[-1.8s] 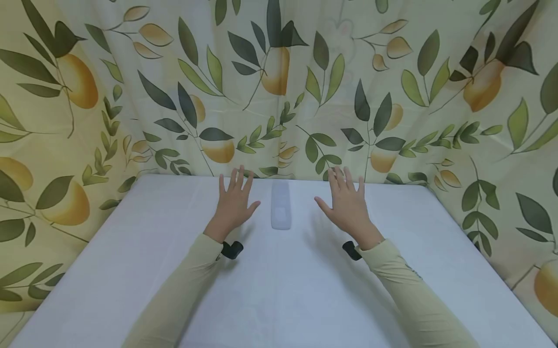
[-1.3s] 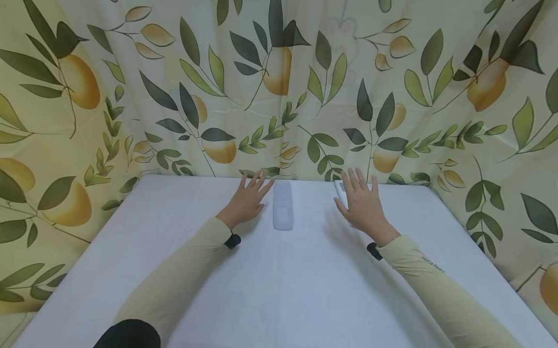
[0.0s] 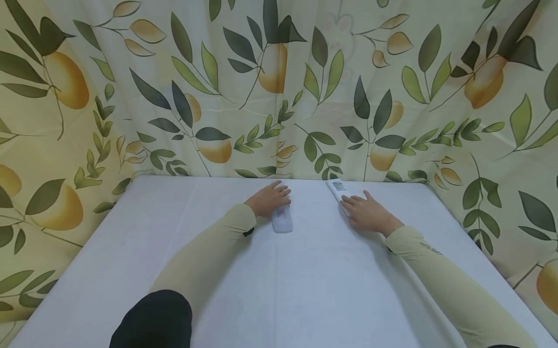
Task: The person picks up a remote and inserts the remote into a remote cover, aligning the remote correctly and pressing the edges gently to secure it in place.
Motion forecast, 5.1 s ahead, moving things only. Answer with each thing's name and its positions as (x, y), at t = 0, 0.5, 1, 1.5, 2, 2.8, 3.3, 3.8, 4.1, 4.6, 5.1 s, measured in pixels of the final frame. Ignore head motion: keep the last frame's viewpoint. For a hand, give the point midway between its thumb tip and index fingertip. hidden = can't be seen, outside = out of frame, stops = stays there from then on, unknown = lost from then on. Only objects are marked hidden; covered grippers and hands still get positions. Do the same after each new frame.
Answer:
white remote control: (344, 198) (342, 199) (340, 199) (342, 199) (343, 197) (337, 192) (314, 220) (306, 226) (306, 230) stops
translucent remote cover: (282, 210) (281, 217) (280, 224) (278, 228) (273, 228) stops
left hand: (291, 206) (290, 215) (289, 220) (286, 226) (279, 226) (279, 225) (278, 228) (279, 230) (279, 230) (286, 223) (285, 219)
right hand: (354, 209) (351, 203) (352, 202) (353, 201) (359, 199) (352, 194) (333, 219) (324, 223) (324, 227) (325, 232) (324, 235)

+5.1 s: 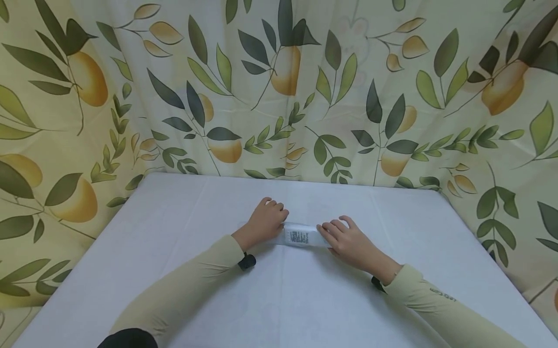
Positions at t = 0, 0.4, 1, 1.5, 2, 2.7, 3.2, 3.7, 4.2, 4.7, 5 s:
white remote control: (316, 237) (314, 237) (311, 232) (314, 225) (313, 227) (315, 205) (309, 194) (308, 194) (312, 206) (312, 217) (311, 211)
translucent remote cover: (278, 233) (279, 232) (276, 226) (276, 217) (272, 217) (274, 189) (267, 159) (262, 166) (264, 188) (265, 200) (268, 193)
left hand: (293, 220) (295, 219) (296, 221) (294, 218) (298, 220) (287, 193) (293, 194) (295, 202) (297, 191) (301, 199) (297, 193)
right hand: (332, 238) (330, 237) (327, 235) (328, 228) (326, 229) (335, 211) (325, 204) (326, 201) (332, 208) (331, 218) (331, 215)

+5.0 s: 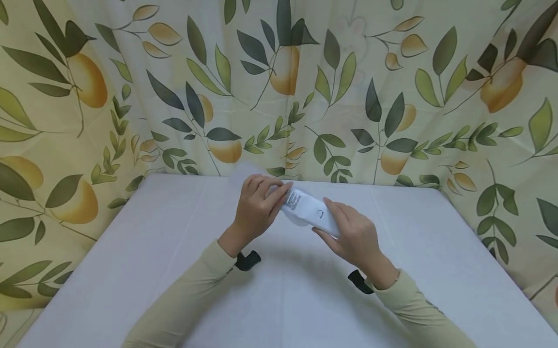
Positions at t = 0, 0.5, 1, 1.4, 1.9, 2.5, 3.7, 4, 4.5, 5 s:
white remote control: (311, 210) (305, 194) (303, 194) (302, 209) (301, 215) (295, 213) (292, 211) (299, 193) (295, 182) (295, 182)
translucent remote cover: (268, 192) (268, 161) (268, 170) (265, 197) (265, 206) (263, 208) (262, 202) (272, 180) (270, 161) (274, 165)
left hand: (297, 192) (295, 197) (299, 205) (294, 190) (300, 199) (292, 196) (295, 195) (285, 186) (291, 192) (298, 197)
right hand: (331, 214) (324, 205) (322, 204) (325, 213) (323, 214) (317, 211) (312, 216) (322, 200) stops

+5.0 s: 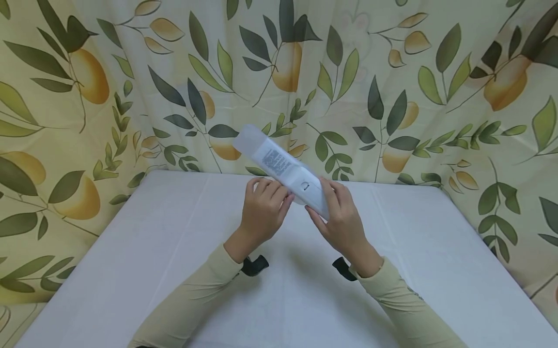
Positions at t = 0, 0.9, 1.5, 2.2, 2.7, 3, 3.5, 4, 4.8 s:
white remote control: (297, 180) (289, 202) (294, 192) (298, 180) (295, 182) (293, 184) (287, 207) (284, 211) (278, 209)
translucent remote cover: (276, 162) (266, 194) (275, 180) (282, 167) (283, 173) (282, 176) (276, 205) (273, 210) (271, 206)
left hand: (300, 195) (299, 186) (299, 184) (303, 199) (309, 206) (304, 203) (305, 196) (300, 198) (305, 201)
right hand: (323, 195) (317, 211) (322, 203) (323, 195) (321, 197) (321, 198) (318, 212) (326, 219) (319, 224)

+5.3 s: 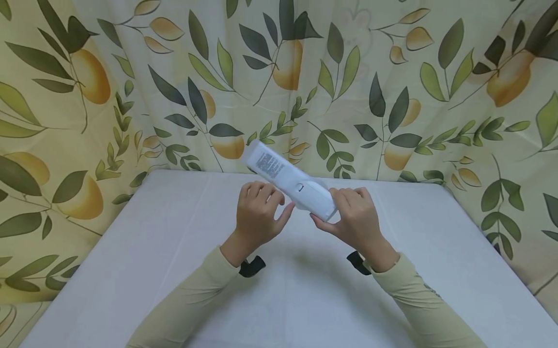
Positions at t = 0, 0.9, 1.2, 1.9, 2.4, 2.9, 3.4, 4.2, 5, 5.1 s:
white remote control: (293, 181) (290, 180) (288, 181) (279, 198) (276, 209) (272, 207) (283, 203) (284, 207) (278, 220) (277, 222)
translucent remote cover: (289, 178) (288, 178) (286, 179) (276, 198) (272, 208) (270, 206) (280, 204) (282, 211) (278, 224) (277, 225)
left hand: (297, 200) (312, 214) (308, 210) (303, 190) (306, 201) (308, 202) (299, 202) (300, 210) (294, 221) (294, 223)
right hand: (330, 204) (326, 203) (325, 200) (320, 209) (315, 221) (314, 220) (323, 205) (330, 225) (336, 243) (337, 246)

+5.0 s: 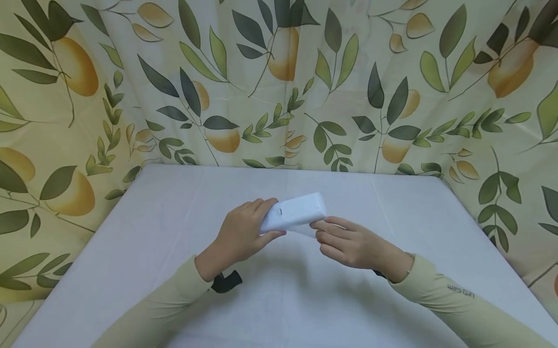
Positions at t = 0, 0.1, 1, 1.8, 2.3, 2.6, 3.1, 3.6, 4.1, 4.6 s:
white remote control: (275, 217) (274, 219) (277, 234) (281, 235) (288, 233) (287, 231) (293, 224) (296, 219) (292, 220) (293, 214)
translucent remote cover: (274, 220) (273, 221) (277, 234) (281, 235) (287, 233) (286, 231) (292, 224) (296, 219) (292, 220) (293, 214)
left hand: (291, 218) (291, 220) (290, 233) (297, 235) (301, 230) (301, 229) (299, 220) (286, 219) (283, 217) (282, 216)
right hand: (333, 240) (334, 243) (350, 240) (334, 255) (325, 226) (326, 222) (318, 225) (330, 210) (330, 224) (336, 218)

